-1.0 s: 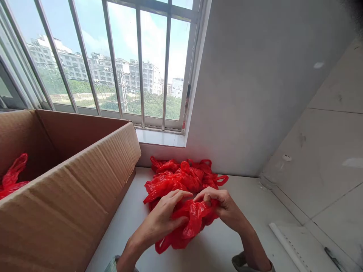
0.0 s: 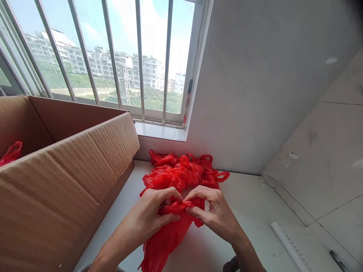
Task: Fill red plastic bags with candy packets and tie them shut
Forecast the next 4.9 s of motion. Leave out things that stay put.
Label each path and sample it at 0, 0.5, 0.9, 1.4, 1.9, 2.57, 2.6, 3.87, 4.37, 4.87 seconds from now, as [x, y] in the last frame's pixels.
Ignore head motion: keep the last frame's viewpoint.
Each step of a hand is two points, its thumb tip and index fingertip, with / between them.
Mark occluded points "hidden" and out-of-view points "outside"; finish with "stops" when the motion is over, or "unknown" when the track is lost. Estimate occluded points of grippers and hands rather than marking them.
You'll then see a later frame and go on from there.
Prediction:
red plastic bag with candy: [169, 230] [165, 239] [172, 242] [170, 240] [173, 246] [172, 235] [172, 234] [181, 230] [174, 250] [189, 237]
left hand: [177, 214]/[180, 212] [166, 223]/[170, 222] [170, 222]/[174, 222] [161, 220]/[163, 226] [173, 228]/[175, 226] [160, 208]/[156, 215] [159, 206]/[156, 214] [150, 177]/[160, 185] [166, 197]/[163, 215] [161, 223]/[156, 245]
right hand: [188, 208]/[184, 208] [190, 213]/[188, 218] [182, 217]/[179, 218] [187, 215]/[192, 221] [183, 222]/[182, 223] [205, 216]/[209, 223] [205, 218]/[211, 225] [224, 197]/[229, 209] [195, 255]/outside [228, 247]/[209, 209]

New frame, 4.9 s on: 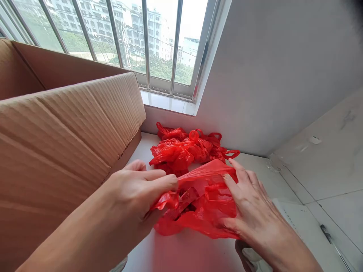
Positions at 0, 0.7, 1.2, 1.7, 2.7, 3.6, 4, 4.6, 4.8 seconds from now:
red plastic bag with candy: [199, 202] [194, 199] [186, 209] [183, 216] [182, 227] [191, 217] [193, 225] [196, 218] [196, 217]
pink and white candy packet: [186, 200] [184, 200] [183, 199] [178, 204] [184, 223] [204, 194] [203, 198] [197, 197] [197, 196]
left hand: [173, 187]/[167, 207] [191, 232]/[199, 222] unknown
right hand: [233, 213]/[216, 180] [225, 202]/[206, 195] [209, 217]/[208, 211] [207, 207]/[204, 217] [201, 216]/[199, 230] [226, 192]/[230, 197] [226, 199]/[226, 204] [217, 191]/[221, 202] [216, 189]/[222, 202]

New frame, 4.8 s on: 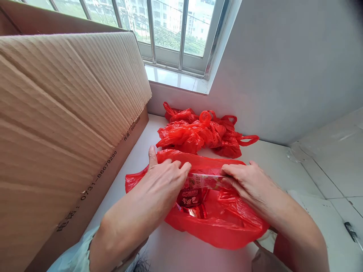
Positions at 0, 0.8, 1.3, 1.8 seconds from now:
red plastic bag with candy: [203, 206] [211, 230] stops
pink and white candy packet: [205, 182] [202, 178] [201, 186] [198, 189]
left hand: [162, 188]/[187, 171] [191, 169]/[199, 163] [194, 169]/[197, 160] [179, 164]/[196, 160]
right hand: [227, 175]/[234, 190] [213, 183]/[217, 194] [208, 194]/[230, 205] [204, 200]/[230, 212]

